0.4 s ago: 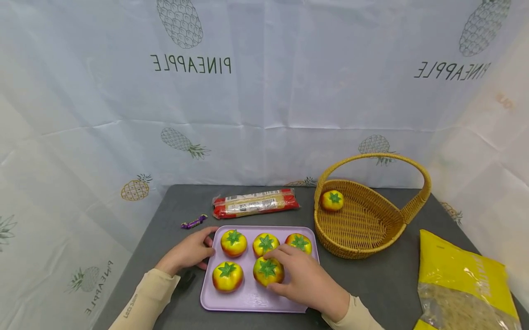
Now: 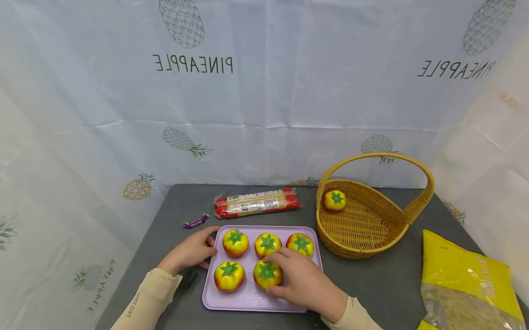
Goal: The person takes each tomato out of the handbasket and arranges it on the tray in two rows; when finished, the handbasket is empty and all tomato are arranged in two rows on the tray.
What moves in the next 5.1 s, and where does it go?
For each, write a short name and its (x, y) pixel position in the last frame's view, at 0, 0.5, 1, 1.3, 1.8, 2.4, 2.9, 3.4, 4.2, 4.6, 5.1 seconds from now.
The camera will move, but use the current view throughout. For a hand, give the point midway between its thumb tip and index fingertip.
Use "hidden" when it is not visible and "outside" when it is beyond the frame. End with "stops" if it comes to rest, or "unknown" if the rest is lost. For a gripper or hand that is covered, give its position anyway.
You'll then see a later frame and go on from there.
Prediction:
right hand: (264, 282) (263, 284) (262, 285) (262, 284) (264, 281) (271, 272) (276, 267) (303, 240) (339, 199) (339, 199) (335, 200)

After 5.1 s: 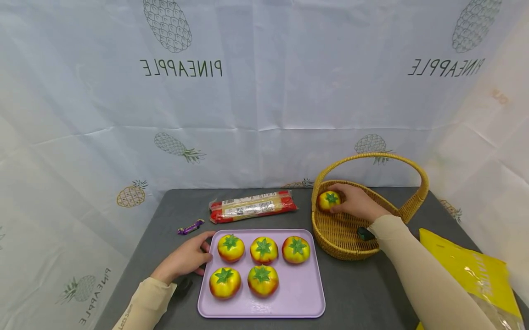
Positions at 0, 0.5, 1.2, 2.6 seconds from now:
yellow-red tomato: (330, 201) (330, 202) (335, 217) (298, 283)
right hand: (330, 201) (331, 202) (337, 218) (300, 288)

